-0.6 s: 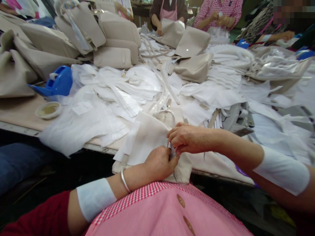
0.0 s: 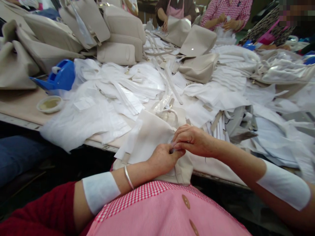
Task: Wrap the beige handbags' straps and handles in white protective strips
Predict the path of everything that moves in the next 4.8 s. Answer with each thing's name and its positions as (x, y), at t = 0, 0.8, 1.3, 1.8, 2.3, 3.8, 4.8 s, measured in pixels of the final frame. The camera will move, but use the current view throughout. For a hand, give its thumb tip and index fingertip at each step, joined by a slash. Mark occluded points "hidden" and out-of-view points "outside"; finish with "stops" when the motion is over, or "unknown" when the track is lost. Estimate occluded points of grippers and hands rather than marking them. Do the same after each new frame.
right hand: (174, 147)/(176, 151) (176, 145)/(174, 151) (177, 144)/(176, 150) (180, 146)/(182, 150) (178, 145)/(179, 150) (185, 155)/(179, 145) (179, 148)/(185, 156)

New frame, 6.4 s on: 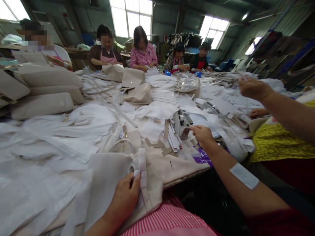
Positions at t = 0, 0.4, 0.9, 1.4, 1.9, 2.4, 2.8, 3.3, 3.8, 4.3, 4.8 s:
beige handbag with ring clasp: (121, 187) (121, 185) (118, 188) (118, 187) (118, 187) (119, 188) (121, 185) (120, 187) (116, 190) (120, 193) (119, 196)
white protective strip: (136, 174) (137, 174) (136, 176) (136, 176) (137, 176) (135, 177) (137, 176) (137, 177) (132, 176) (132, 178) (129, 179)
left hand: (140, 174)/(139, 186) (139, 176)/(139, 186) (139, 178)/(137, 187) (139, 180)/(137, 186) (139, 181)/(138, 186) (139, 177)/(140, 188) (139, 176)/(141, 189) (139, 179)/(143, 183) (141, 185)/(144, 186) (127, 170)/(132, 174) (130, 174)/(132, 172)
right hand: (189, 129)/(188, 130) (185, 134)/(185, 137) (140, 178)/(148, 185) (137, 176)/(147, 182) (136, 183)/(147, 184) (140, 180)/(143, 183) (140, 175)/(142, 179) (137, 176)/(142, 181) (131, 175)/(135, 181) (136, 173)/(141, 177) (130, 181)/(130, 177)

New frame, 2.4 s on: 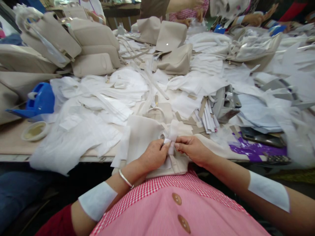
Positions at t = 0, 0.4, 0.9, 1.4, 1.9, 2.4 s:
left hand: (171, 142)/(170, 151) (172, 141)/(172, 152) (170, 144)/(172, 149) (171, 149)/(173, 151) (162, 133)/(165, 138) (163, 137)/(164, 137)
right hand: (173, 145)/(174, 148) (172, 141)/(172, 145) (170, 141)/(172, 146) (164, 139)/(166, 144) (171, 138)/(172, 143) (165, 143)/(163, 140)

